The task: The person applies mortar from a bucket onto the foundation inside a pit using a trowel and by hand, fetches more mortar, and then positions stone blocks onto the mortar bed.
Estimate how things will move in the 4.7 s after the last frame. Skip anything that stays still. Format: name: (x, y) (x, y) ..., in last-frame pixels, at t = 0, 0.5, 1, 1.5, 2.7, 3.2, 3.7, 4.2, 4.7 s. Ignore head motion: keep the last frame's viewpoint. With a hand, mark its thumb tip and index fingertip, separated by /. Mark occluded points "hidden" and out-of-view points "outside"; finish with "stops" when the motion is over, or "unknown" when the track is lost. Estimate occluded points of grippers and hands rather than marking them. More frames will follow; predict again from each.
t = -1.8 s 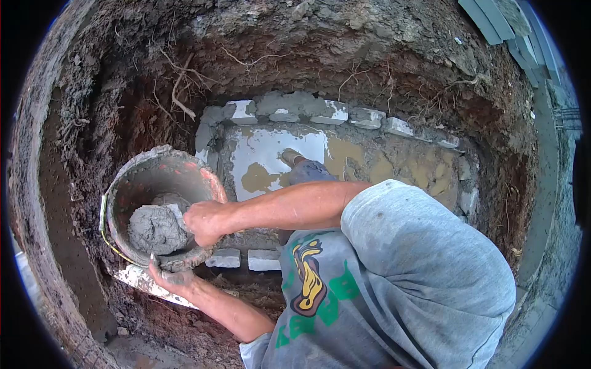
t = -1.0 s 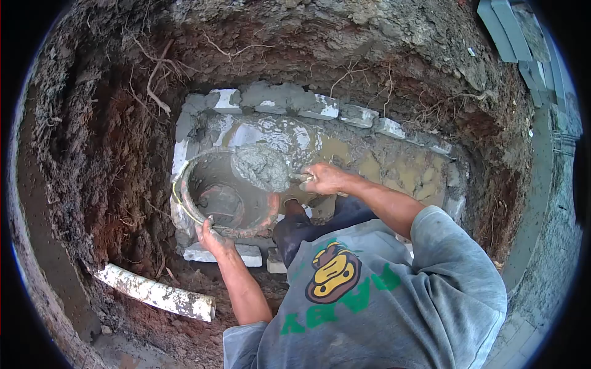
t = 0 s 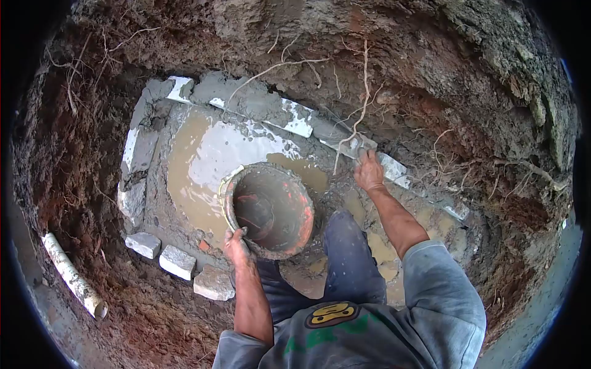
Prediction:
orange mortar bucket with yellow handle: (269, 211) (256, 203) (242, 202) (200, 197) (200, 181) (225, 205) (112, 187) (40, 203) hidden
steel trowel with wooden handle: (359, 150) (321, 153) (350, 165) (279, 130) (347, 180) (379, 178) (116, 193) (42, 207) (54, 226)
left hand: (243, 230)/(238, 227) (229, 221)/(224, 216) (213, 219)/(210, 211) (175, 214)/(172, 207) (174, 197)/(173, 187) (187, 221)/(184, 209) (71, 234)/(66, 215) unknown
right hand: (360, 168)/(362, 156) (317, 165)/(315, 170) (341, 175)/(340, 179) (283, 149)/(291, 148) (333, 193)/(337, 189) (378, 202)/(384, 194) (168, 253)/(169, 225) (51, 219)/(49, 204) (65, 259)/(74, 250)

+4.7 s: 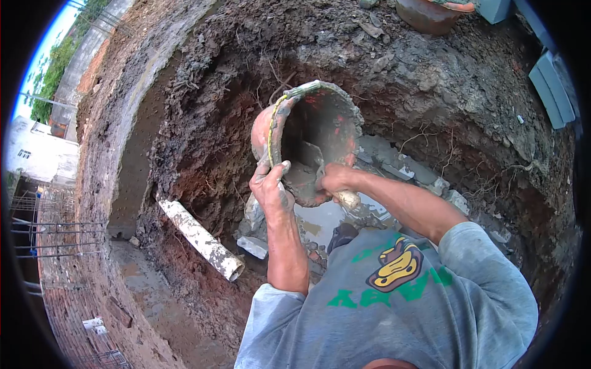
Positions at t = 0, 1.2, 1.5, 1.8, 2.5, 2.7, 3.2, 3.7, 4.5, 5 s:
orange mortar bucket with yellow handle: (307, 143) (342, 208) (331, 180) (294, 126) (268, 115) (250, 70) outside outside stops
orange mortar bucket with yellow handle: (432, 13) (432, 13) (432, 13) (432, 13) (432, 13) (432, 13) (432, 13) outside outside (360, 128)
steel trowel with wooden handle: (319, 170) (457, 195) (458, 206) (444, 189) (312, 63) outside outside hidden hidden (317, 6)
left hand: (284, 165)/(273, 147) (338, 211)/(334, 205) (323, 185)/(316, 173) (247, 148)/(248, 133) (203, 144)/(205, 129) (187, 100)/(190, 88) (220, 44)/(226, 39) outside/(403, 9) outside (307, 158)/(313, 155)
right hand: (323, 189)/(326, 189) (457, 205)/(458, 203) (460, 218)/(462, 216) (442, 210)/(445, 202) (300, 100)/(300, 93) (294, 30)/(295, 25) unknown

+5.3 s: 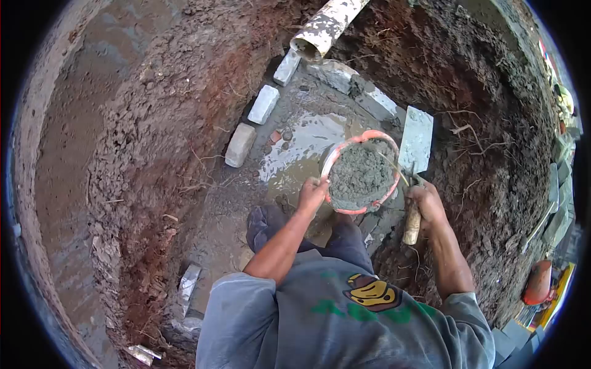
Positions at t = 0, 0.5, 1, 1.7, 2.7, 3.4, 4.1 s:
orange mortar bucket with yellow handle: (361, 173) (299, 178) stops
steel trowel with wooden handle: (415, 163) (299, 161) (345, 163) (320, 179) (322, 183) (329, 198) (314, 194)
left hand: (327, 185)/(325, 187) (215, 257)/(214, 256) (258, 188)/(254, 184) (301, 183)/(286, 176) (294, 186)/(285, 180) (294, 182)/(285, 176) (293, 177)/(284, 173)
right hand: (407, 194)/(404, 188) (302, 175)/(306, 174) (343, 178)/(349, 173) (322, 190)/(325, 188) (328, 197)/(332, 191) (331, 210)/(337, 208) (312, 200)/(317, 199)

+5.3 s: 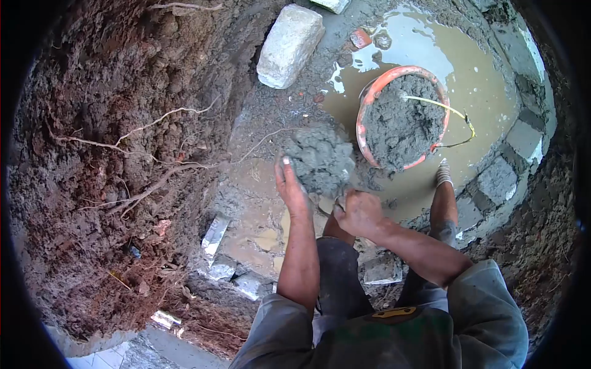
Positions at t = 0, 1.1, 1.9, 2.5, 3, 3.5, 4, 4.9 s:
steel trowel with wooden handle: (334, 194) (279, 121) (292, 121) (305, 144) (456, 131) (436, 144) (419, 145) (448, 184)
left hand: (285, 158)/(284, 149) (270, 138)/(264, 127) (257, 151)/(245, 146) (267, 141)/(263, 140) (384, 137)/(361, 123) (398, 120)/(374, 105) (398, 115)/(373, 106) (444, 153)/(416, 131)
right hand: (340, 207)/(349, 198) (287, 150)/(292, 145) (299, 145)/(305, 142) (318, 167)/(322, 162) (448, 167)/(455, 165) (438, 150)/(440, 146) (418, 152)/(422, 148) (448, 193)/(453, 181)

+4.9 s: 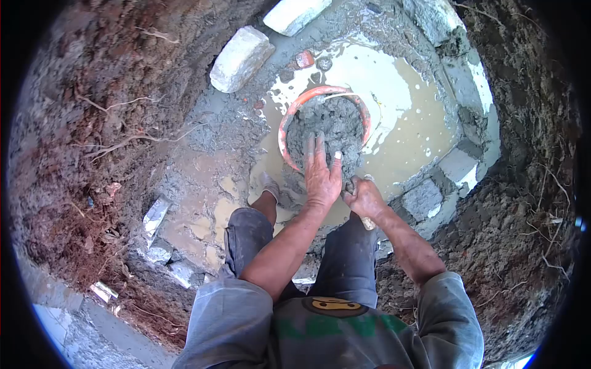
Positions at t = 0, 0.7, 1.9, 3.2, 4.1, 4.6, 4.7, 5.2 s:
steel trowel with wooden handle: (348, 187) (231, 196) (324, 115) (335, 172) (323, 144) (210, 161) (190, 166) (174, 167)
left hand: (336, 156)/(315, 137) (183, 230)/(190, 218) (277, 168)/(279, 167) (287, 153)/(290, 157) (287, 153)/(273, 149) (183, 200)/(187, 191) (178, 199)/(184, 188) (185, 200)/(194, 188)
right hand: (347, 195)/(354, 186) (243, 211)/(250, 206) (346, 134)/(352, 123) (324, 176)/(327, 171) (335, 176)/(334, 165) (219, 168)/(218, 163) (197, 169)/(194, 164) (186, 172)/(184, 164)

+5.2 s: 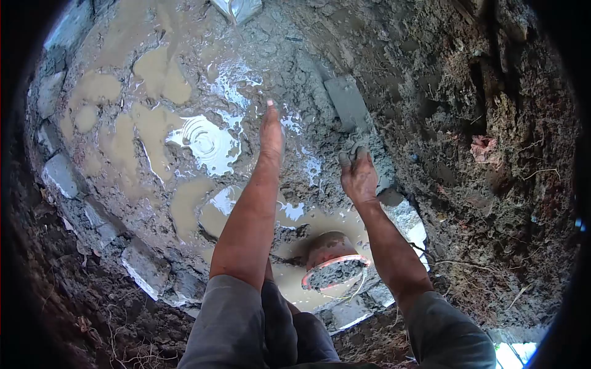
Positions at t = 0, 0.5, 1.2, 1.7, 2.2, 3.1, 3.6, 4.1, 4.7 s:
steel trowel with wooden handle: (351, 120) (344, 131) (310, 116) (340, 151) (374, 283) (334, 279) (328, 293) (370, 283) (329, 75)
left hand: (268, 100)/(273, 105) (295, 170)/(295, 171) (214, 171)/(220, 167) (243, 166)/(246, 162) (340, 241)/(339, 238) (328, 267)/(323, 255) (327, 265)/(326, 255) (307, 252)/(307, 245) (286, 205)/(290, 206)
right hand: (344, 154)/(353, 151) (351, 153)/(360, 159) (295, 118)/(281, 126) (339, 161)/(339, 172) (364, 303)/(370, 305) (329, 281)/(331, 276) (324, 299)/(326, 297) (367, 299)/(371, 296) (326, 113)/(338, 101)

